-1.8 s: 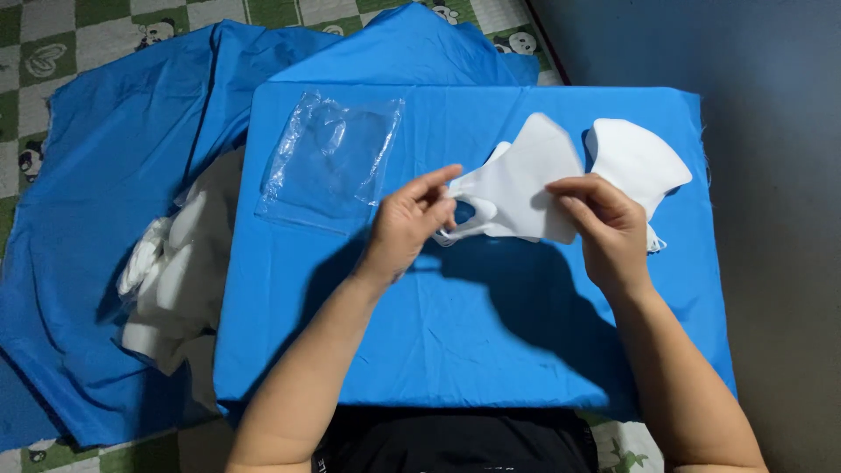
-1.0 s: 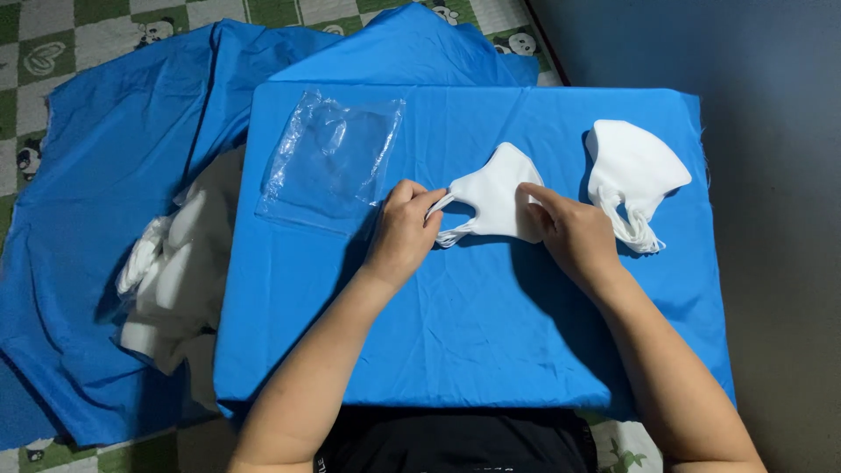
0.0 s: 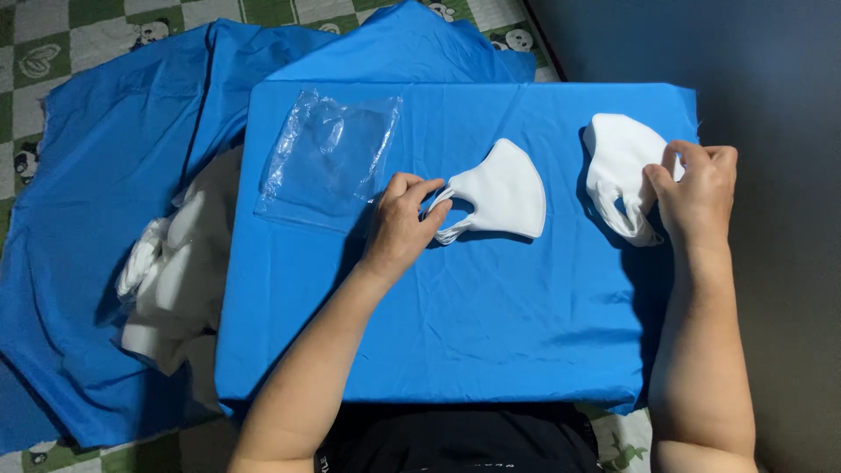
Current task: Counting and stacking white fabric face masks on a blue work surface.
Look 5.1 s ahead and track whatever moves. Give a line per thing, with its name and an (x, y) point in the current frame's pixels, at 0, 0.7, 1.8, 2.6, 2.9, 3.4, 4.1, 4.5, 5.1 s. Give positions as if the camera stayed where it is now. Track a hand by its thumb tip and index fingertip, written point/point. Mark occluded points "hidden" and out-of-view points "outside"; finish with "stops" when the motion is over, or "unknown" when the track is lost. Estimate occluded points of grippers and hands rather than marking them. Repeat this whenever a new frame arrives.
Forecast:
white fabric face mask: (626, 158) (626, 158) (567, 175) (502, 182) (499, 185) stops
left hand: (447, 203)/(442, 178) (445, 203)/(442, 179) (487, 241)/(455, 157) (438, 198)/(442, 170) (436, 198)/(442, 172) (435, 213)/(442, 184) (446, 204)/(436, 177) stops
right hand: (652, 169)/(666, 155) (653, 167)/(664, 156) (593, 183)/(607, 176) (541, 199)/(536, 177) (536, 200)/(529, 178) (537, 207)/(526, 182) (647, 164)/(670, 133) (644, 166)/(662, 145) (642, 163)/(659, 160)

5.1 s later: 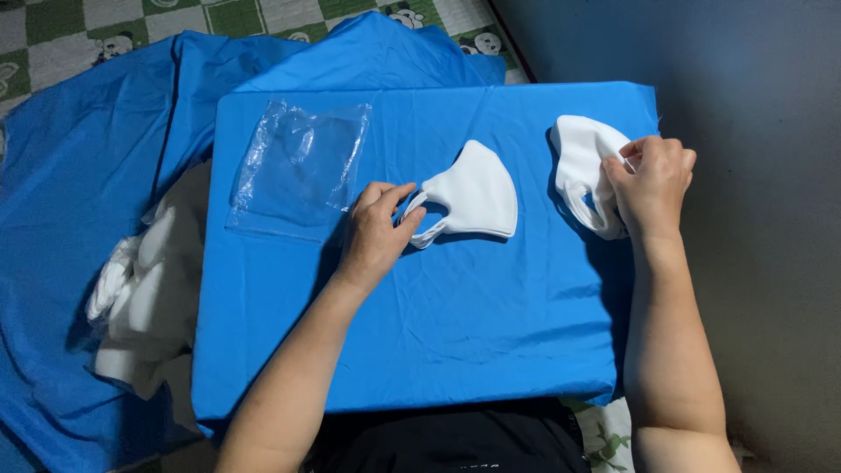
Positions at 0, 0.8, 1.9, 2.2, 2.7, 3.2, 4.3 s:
white fabric face mask: (590, 158) (591, 154) (475, 188) stops
right hand: (610, 160)/(626, 156) (630, 147)/(631, 144) (516, 204)/(507, 162) (511, 207)/(499, 173) (514, 208)/(501, 176) (516, 206)/(502, 176) (593, 171)/(618, 131)

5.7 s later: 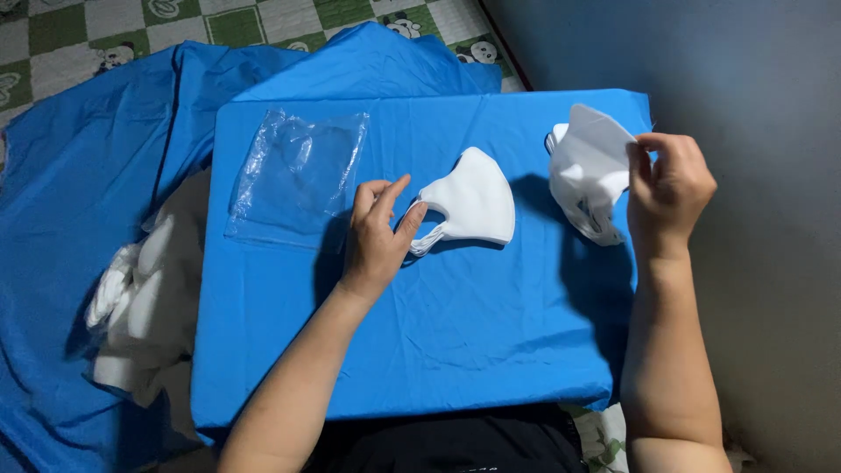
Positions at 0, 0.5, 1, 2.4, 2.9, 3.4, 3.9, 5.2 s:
white fabric face mask: (593, 154) (486, 192) (472, 196) (471, 198) (471, 198) (471, 198) (471, 198) hidden
white fabric face mask: hidden (592, 159) (592, 159) (592, 159) (589, 162) (589, 159) (590, 161) (471, 196)
left hand: (424, 208)/(406, 175) (439, 229)/(430, 176) (415, 211)/(416, 184) (427, 212)/(413, 185) (425, 212)/(411, 184) (423, 211)/(410, 183) (421, 212)/(410, 181) (419, 221)/(417, 189)
right hand: (637, 143)/(636, 144) (533, 198)/(534, 172) (508, 200)/(504, 171) (597, 161)/(605, 136) (600, 174)/(632, 137) (599, 176)/(627, 136) (630, 155)/(634, 151) (511, 204)/(505, 172)

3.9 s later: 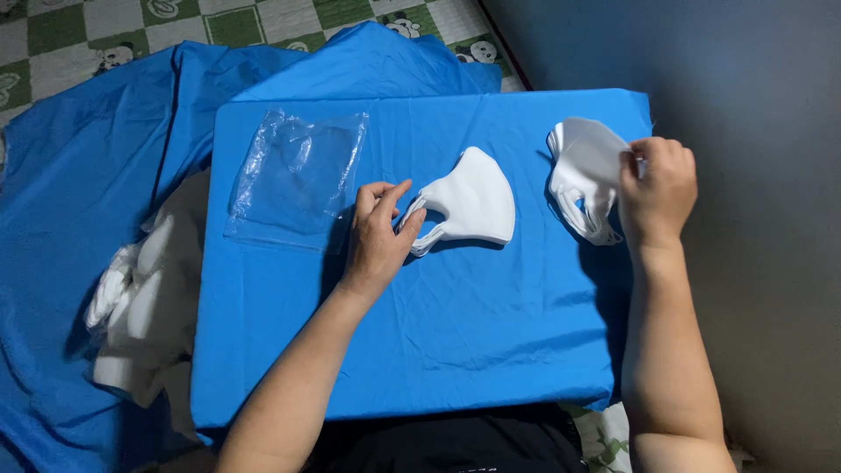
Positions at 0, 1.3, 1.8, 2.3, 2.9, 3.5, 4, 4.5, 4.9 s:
white fabric face mask: (590, 160) (470, 196) (470, 196) (473, 195) (473, 195) (473, 195) (473, 195) hidden hidden
white fabric face mask: hidden (592, 162) (592, 162) (592, 162) (589, 156) (590, 160) (544, 170) (490, 177) (473, 192)
left hand: (421, 212)/(410, 182) (419, 221)/(417, 190) (418, 219)/(419, 189) (424, 213)/(412, 184) (422, 212)/(411, 182) (421, 213)/(411, 183) (449, 235)/(421, 164) (416, 205)/(409, 167) (419, 210)/(417, 184)
right hand: (630, 154)/(634, 151) (511, 204)/(505, 172) (515, 205)/(503, 183) (612, 158)/(625, 128) (608, 169)/(633, 131) (631, 157)/(635, 152) (587, 175)/(594, 166) (537, 181)/(543, 150) (516, 195)/(507, 170)

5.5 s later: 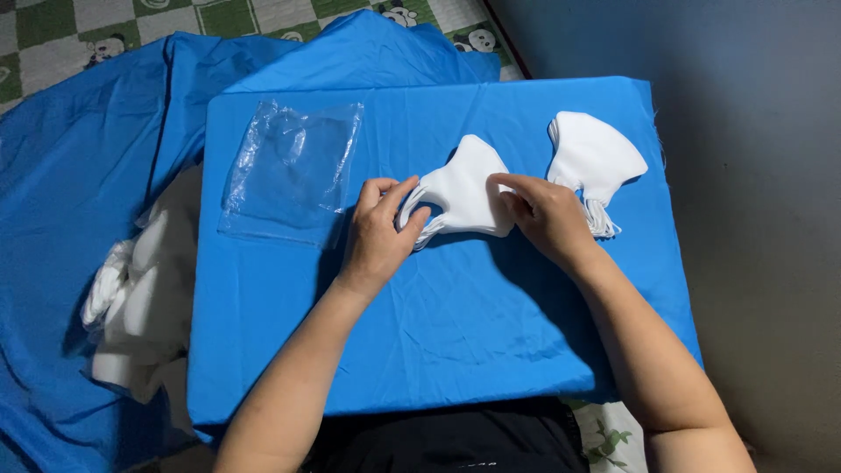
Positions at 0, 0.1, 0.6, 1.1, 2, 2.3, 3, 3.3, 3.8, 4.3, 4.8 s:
white fabric face mask: (593, 154) (593, 154) (593, 154) (587, 149) (586, 147) (586, 147) (493, 180) (473, 178) (465, 186) stops
left hand: (423, 209)/(416, 177) (417, 207)/(416, 179) (422, 205)/(411, 177) (418, 205)/(410, 180) (418, 207)/(408, 180) (417, 206)/(409, 179) (451, 228)/(433, 164) (410, 198)/(404, 161) (414, 210)/(415, 178) (426, 203)/(410, 180) (426, 202)/(410, 180)
right hand: (511, 194)/(497, 174) (512, 194)/(497, 175) (583, 154)/(579, 131) (592, 164)/(623, 135) (592, 164)/(623, 124) (597, 161)/(623, 131) (536, 187)/(546, 162) (513, 184)/(516, 151) (509, 189)/(495, 176) (588, 160)/(601, 125) (587, 173)/(632, 125)

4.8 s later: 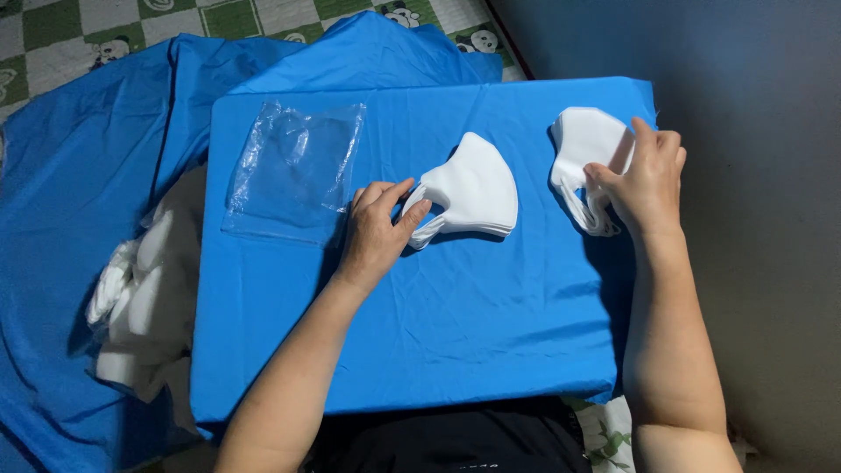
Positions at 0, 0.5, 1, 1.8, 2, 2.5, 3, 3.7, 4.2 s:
white fabric face mask: (590, 146) (591, 147) (584, 157) (475, 186) (472, 188) (471, 190) (476, 186) stops
left hand: (429, 202)/(413, 180) (429, 204)/(412, 181) (436, 213)/(418, 159) (417, 203)/(418, 172) (416, 207)/(416, 175) (416, 212)/(419, 178) (426, 207)/(409, 170) stops
right hand: (590, 173)/(635, 125) (593, 171)/(632, 123) (625, 160)/(630, 149) (520, 187)/(517, 156) (518, 189)/(508, 165) (514, 193)/(500, 181) (603, 151)/(608, 129) (599, 168)/(636, 121) (616, 154)/(629, 140)

